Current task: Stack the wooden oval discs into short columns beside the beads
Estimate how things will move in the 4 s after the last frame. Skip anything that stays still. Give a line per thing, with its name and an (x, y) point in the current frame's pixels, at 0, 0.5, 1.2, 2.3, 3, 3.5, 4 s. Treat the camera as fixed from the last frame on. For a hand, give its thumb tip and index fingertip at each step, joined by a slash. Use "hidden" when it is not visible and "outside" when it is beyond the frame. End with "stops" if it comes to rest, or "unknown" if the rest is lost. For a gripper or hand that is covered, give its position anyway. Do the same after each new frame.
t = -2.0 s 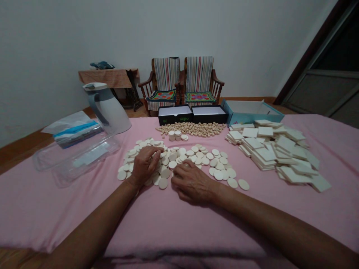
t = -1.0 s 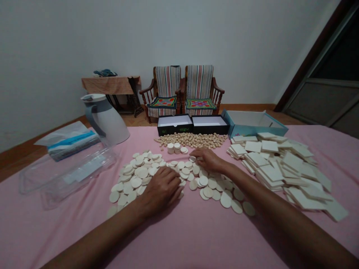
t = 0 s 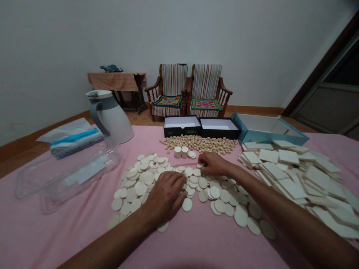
pale wooden disc: (200, 166) (200, 166) (191, 155) stops
left hand: (185, 193)/(189, 181) (185, 191)/(189, 182) (184, 192)/(188, 185) (172, 170)/(175, 167) (167, 156)/(168, 154) (171, 158)/(170, 155) (170, 160)/(171, 157)
right hand: (203, 169)/(200, 165) (204, 169)/(198, 168) (195, 157)/(189, 156) (194, 158)/(190, 150) (195, 157)/(192, 153) stops

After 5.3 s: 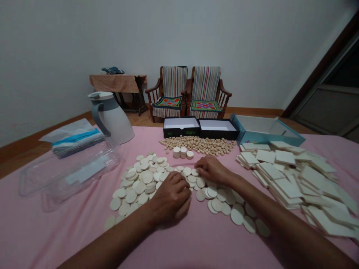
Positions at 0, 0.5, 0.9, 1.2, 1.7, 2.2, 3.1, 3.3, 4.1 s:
pale wooden disc: hidden (195, 178) (195, 178) (196, 179) (195, 153) (189, 151) stops
left hand: (191, 199)/(192, 200) (198, 216)/(192, 221) (200, 222)/(193, 227) (193, 197)/(190, 201) (182, 183)/(183, 178) stops
right hand: (200, 169)/(196, 170) (200, 175)/(200, 180) (205, 175)/(199, 173) (200, 184)/(193, 178) (195, 155)/(194, 152) (190, 153)/(191, 150) (202, 155)/(198, 153) (211, 169)/(208, 167) (208, 168)/(206, 163)

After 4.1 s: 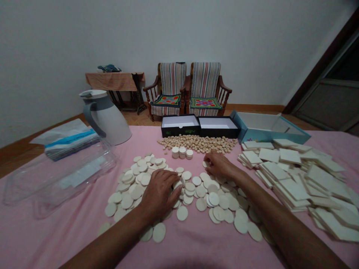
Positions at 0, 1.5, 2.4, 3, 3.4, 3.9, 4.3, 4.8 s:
pale wooden disc: (206, 164) (194, 165) (191, 151) (190, 151) (190, 151) (190, 151) hidden hidden
pale wooden disc: hidden hidden hidden hidden (192, 170) (196, 167) (190, 151) (190, 150)
right hand: (208, 169)/(206, 163) (195, 171)/(193, 165) (194, 156)/(195, 153) (194, 174)/(189, 169) (195, 175)/(188, 170) (197, 172)/(196, 166) (193, 155)/(192, 152) (197, 150)/(191, 145)

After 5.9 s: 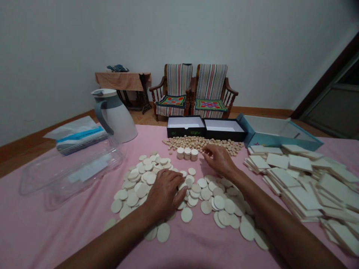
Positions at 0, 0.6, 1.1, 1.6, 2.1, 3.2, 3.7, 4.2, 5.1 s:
pale wooden disc: hidden (220, 173) (210, 160) (208, 161) (205, 162) (201, 158) (201, 158) (201, 158) hidden
pale wooden disc: (192, 171) (192, 171) (192, 171) (192, 171) (192, 171) hidden (202, 171) (206, 166) (201, 157)
right hand: (206, 155)/(203, 153) (223, 173)/(217, 172) (211, 161)/(209, 160) (213, 166)/(210, 162) (209, 166)/(205, 162) unknown

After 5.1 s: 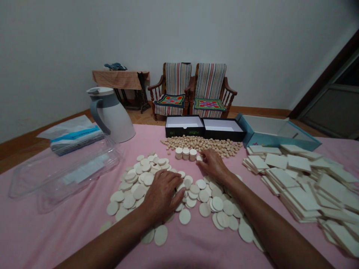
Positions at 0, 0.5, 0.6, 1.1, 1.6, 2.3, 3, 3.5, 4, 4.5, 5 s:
pale wooden disc: hidden hidden hidden (212, 172) (210, 164) (200, 156) (200, 157) (200, 157) (200, 157) hidden hidden
pale wooden disc: hidden hidden hidden hidden hidden hidden hidden (213, 175) (211, 167) (202, 155) (200, 156)
right hand: (200, 161)/(201, 159) (204, 162)/(200, 157) (203, 161)/(199, 156) (224, 182)/(215, 177) (211, 168)/(209, 161) (201, 159)/(200, 157) (209, 161)/(202, 157) (218, 175)/(213, 175) (215, 171)/(212, 166) (203, 159)/(203, 155) (208, 165)/(205, 165)

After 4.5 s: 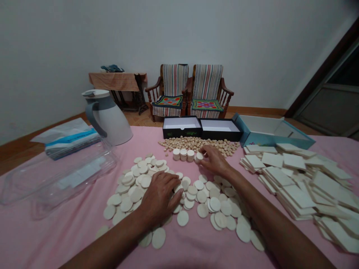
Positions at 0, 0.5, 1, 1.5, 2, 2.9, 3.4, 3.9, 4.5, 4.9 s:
pale wooden disc: (203, 179) (203, 179) (203, 177) (207, 172) (200, 156) (198, 156) (198, 156) (198, 156) hidden hidden
pale wooden disc: hidden hidden hidden hidden hidden (213, 175) (208, 168) (209, 168) (199, 154) (198, 155)
right hand: (201, 160)/(201, 156) (206, 166)/(202, 166) (206, 181)/(199, 175) (209, 176)/(207, 170) (201, 160)/(200, 156) (217, 185)/(209, 181) (208, 173)/(204, 168) (211, 171)/(207, 166) (202, 158)/(199, 154) (203, 176)/(197, 173)

